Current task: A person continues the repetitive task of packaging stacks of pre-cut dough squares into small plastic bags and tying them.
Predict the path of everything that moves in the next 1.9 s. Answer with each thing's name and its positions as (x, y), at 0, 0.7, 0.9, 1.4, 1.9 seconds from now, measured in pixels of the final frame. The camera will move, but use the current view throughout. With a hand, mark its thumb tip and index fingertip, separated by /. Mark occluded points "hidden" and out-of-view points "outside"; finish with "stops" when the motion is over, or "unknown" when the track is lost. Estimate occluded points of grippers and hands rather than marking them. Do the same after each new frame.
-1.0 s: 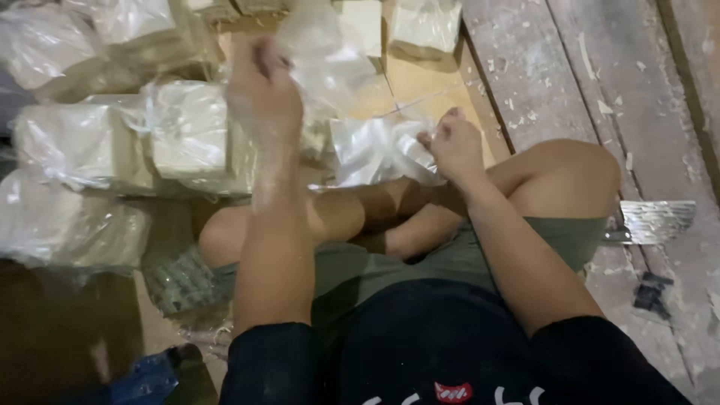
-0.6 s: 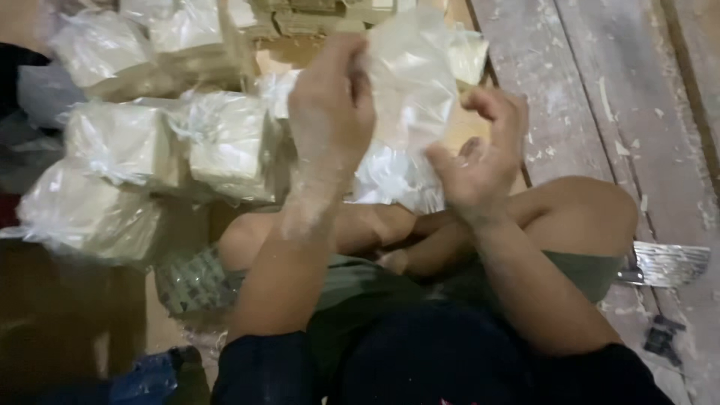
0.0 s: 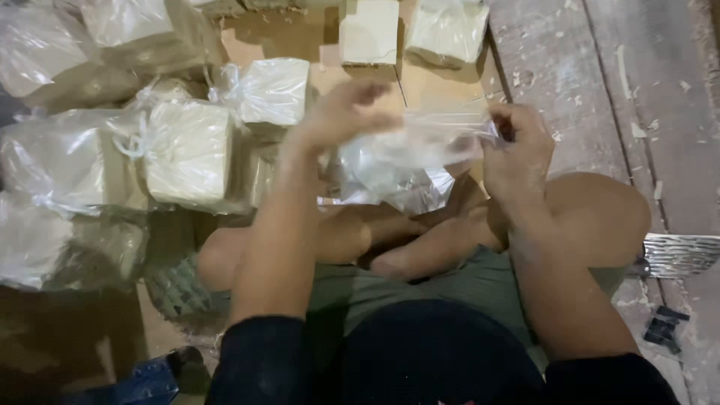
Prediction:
clear plastic bag: (433, 137) (435, 134) (437, 124) (444, 179) (416, 127)
stack of pale dough squares: (369, 33) (384, 40) (386, 33) (414, 152) (405, 134)
left hand: (395, 119)/(389, 85) (391, 29)/(362, 21) (390, 34)/(353, 15) (417, 177)/(374, 119) (402, 136)/(394, 117)
right hand: (489, 127)/(490, 114) (468, 121)/(475, 110) (473, 104)/(471, 115) (454, 115)/(447, 123) (461, 163)/(462, 161)

